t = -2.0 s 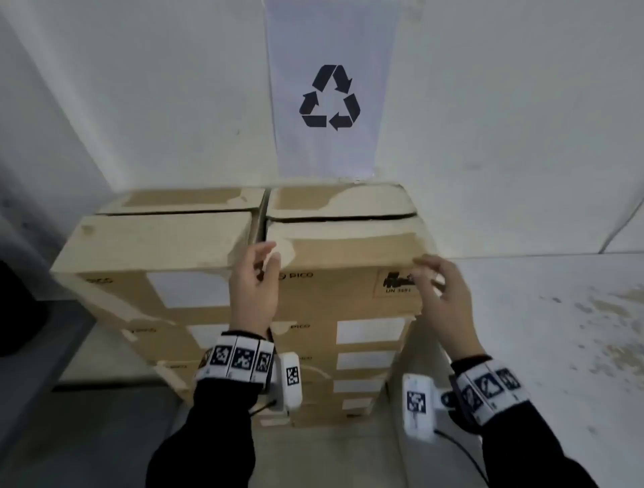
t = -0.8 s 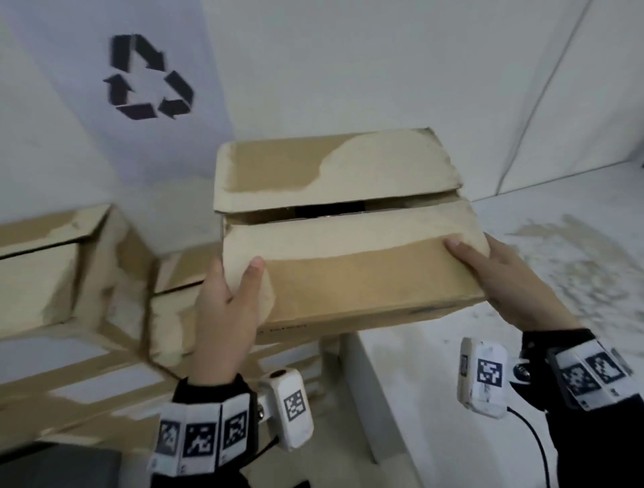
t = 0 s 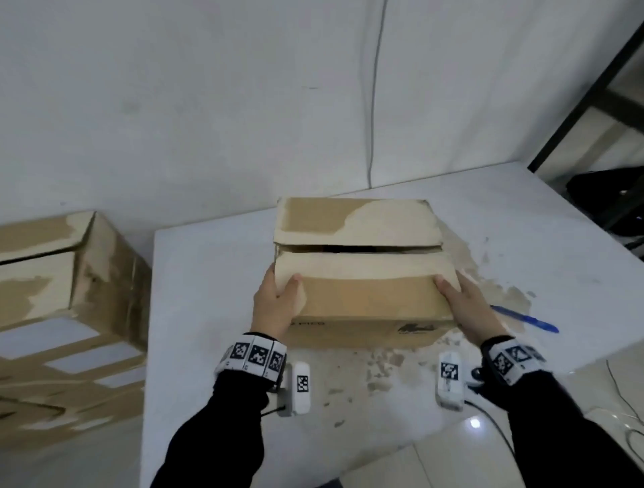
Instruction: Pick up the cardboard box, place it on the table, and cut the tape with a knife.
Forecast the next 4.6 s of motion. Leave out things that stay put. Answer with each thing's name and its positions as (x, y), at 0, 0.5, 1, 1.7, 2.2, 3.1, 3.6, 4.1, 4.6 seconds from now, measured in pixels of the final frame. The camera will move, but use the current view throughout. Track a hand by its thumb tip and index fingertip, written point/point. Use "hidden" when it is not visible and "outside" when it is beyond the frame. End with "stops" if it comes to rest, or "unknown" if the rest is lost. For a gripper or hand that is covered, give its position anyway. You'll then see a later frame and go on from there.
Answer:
brown cardboard box with battery warning label: (364, 272) (379, 268) (402, 269) (384, 270) (396, 266) (343, 292) (310, 297) (306, 297) (312, 295)
blue utility knife: (525, 319) (525, 319) (525, 319) (525, 319) (525, 319) (458, 260) (305, 233) (296, 228) (333, 289)
left hand: (295, 272)/(286, 260) (325, 291)/(289, 278) (464, 322)/(411, 274) (446, 306)/(428, 284) (334, 334)/(301, 311) (359, 349)/(332, 312) (306, 337)/(295, 298) (310, 331)/(295, 294) (306, 330)/(293, 289)
right hand: (436, 272)/(432, 268) (453, 218)/(454, 212) (475, 273)/(463, 267) (462, 287)/(441, 297) (388, 325)/(381, 273) (462, 270)/(462, 272) (312, 237)/(306, 226) (303, 227)/(300, 225) (340, 290)/(330, 288)

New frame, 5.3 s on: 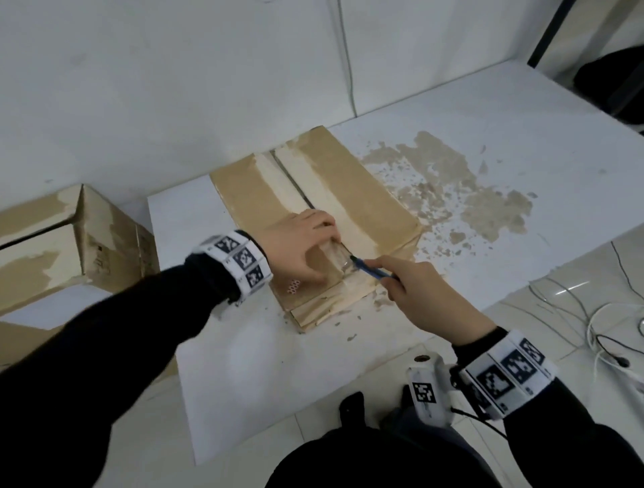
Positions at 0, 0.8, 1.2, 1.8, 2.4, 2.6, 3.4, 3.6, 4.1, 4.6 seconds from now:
brown cardboard box with battery warning label: (317, 226) (324, 227) (332, 227) (341, 217) (339, 217) (341, 209) (344, 208) (344, 209) (345, 210) (370, 219)
blue utility knife: (372, 270) (378, 282) (371, 280) (371, 306) (426, 271) (421, 274) (414, 264) (410, 260) (430, 244) (492, 169)
left hand: (329, 278)/(338, 243) (310, 292)/(329, 241) (313, 295)/(337, 245) (335, 276)/(343, 222) (362, 223)/(354, 234) (364, 214)/(357, 230) (378, 213)/(352, 226) (375, 213)/(352, 228) (371, 205)/(366, 218) (339, 245)/(327, 235)
right hand: (385, 274)/(364, 261) (389, 285)/(369, 270) (382, 280)/(363, 269) (385, 305)/(362, 297) (421, 276)/(411, 267) (419, 281)/(403, 269) (420, 282)/(399, 264) (411, 272)/(391, 255) (445, 263)/(428, 240) (500, 185)/(485, 185)

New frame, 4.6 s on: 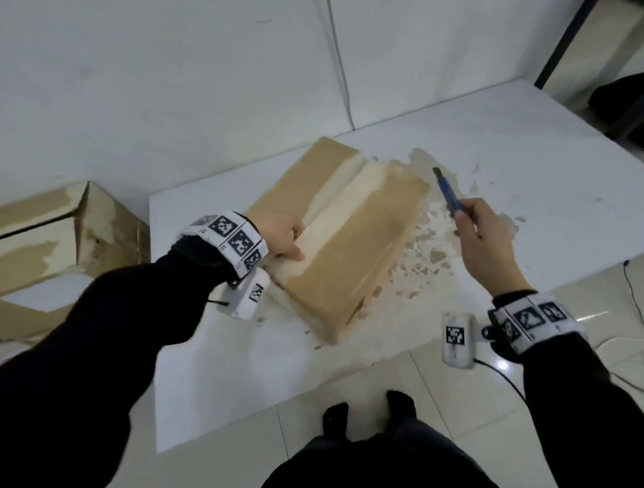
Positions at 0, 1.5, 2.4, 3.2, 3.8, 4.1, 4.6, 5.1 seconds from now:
brown cardboard box with battery warning label: (337, 233) (342, 223) (332, 221) (334, 220) (341, 224) (342, 232) (327, 231) (322, 227)
blue utility knife: (449, 194) (413, 269) (428, 234) (428, 231) (462, 233) (480, 248) stops
left hand: (304, 256)/(295, 246) (359, 254)/(336, 201) (354, 194)/(340, 208) (359, 194)/(336, 205) (358, 180)/(335, 214) (307, 279)/(309, 269) (331, 296)/(311, 272) (315, 275)/(268, 239)
right hand: (460, 210)/(449, 208) (422, 259)/(406, 264) (433, 238)/(412, 229) (438, 242)/(422, 227) (475, 243)/(468, 239) (398, 240)/(385, 244) (383, 152)/(389, 161) (393, 151)/(416, 167)

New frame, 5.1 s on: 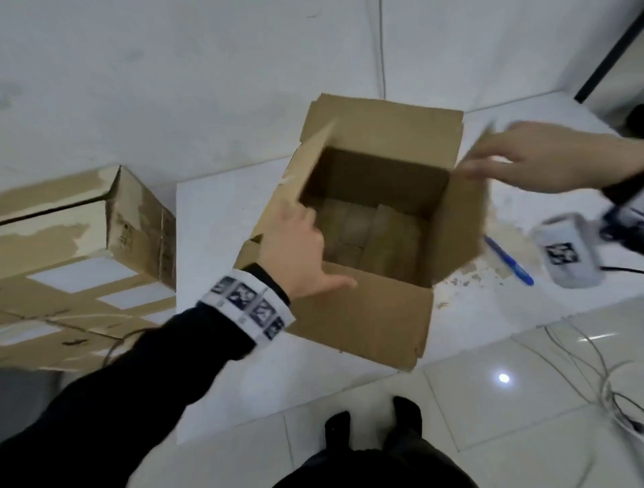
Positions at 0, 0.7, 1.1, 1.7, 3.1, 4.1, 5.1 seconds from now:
brown cardboard box with battery warning label: (367, 231) (380, 164) (329, 221) (350, 243) (453, 219) (398, 199) (332, 232)
left hand: (357, 280)/(306, 239) (347, 133)/(319, 71) (402, 175)/(378, 121) (342, 234)/(335, 177) (421, 219)/(357, 174) (383, 206)/(345, 171) (311, 250)/(306, 238)
right hand: (455, 159)/(470, 177) (435, 239)/(462, 212) (354, 305)/(392, 275) (473, 168)/(459, 167) (505, 258)/(498, 271) (420, 260)/(408, 242) (357, 250)/(351, 228)

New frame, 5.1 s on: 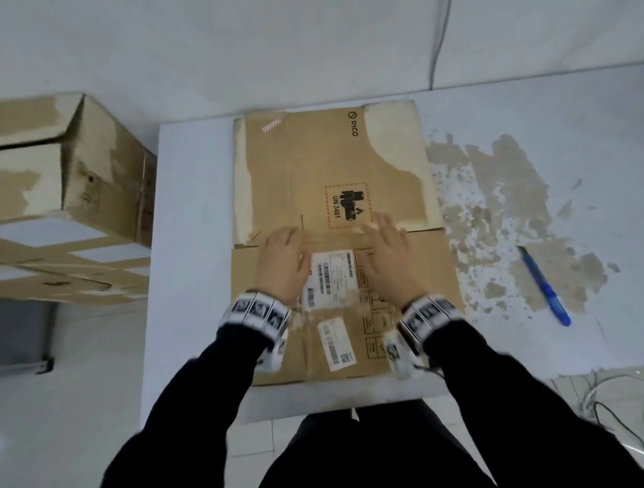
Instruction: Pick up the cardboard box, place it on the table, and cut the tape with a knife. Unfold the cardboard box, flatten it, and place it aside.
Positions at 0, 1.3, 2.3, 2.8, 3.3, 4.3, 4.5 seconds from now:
brown cardboard box with battery warning label: (337, 241) (364, 262) outside outside outside stops
left hand: (310, 247)/(306, 228) (266, 241)/(251, 253) (581, 190)/(561, 179) (586, 201)/(564, 185) (433, 448)/(449, 457) outside outside
right hand: (366, 252)/(364, 222) (474, 221)/(474, 216) outside outside (506, 393)/(503, 397) outside (9, 477)/(8, 482)

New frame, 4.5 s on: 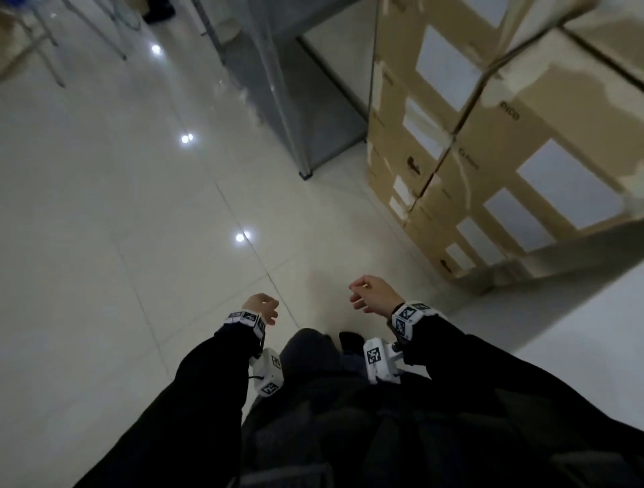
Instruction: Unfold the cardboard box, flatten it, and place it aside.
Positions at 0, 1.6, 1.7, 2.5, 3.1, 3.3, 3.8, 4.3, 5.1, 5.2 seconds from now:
cardboard box with pale top and white label: (483, 20) hidden outside outside outside outside outside outside outside outside

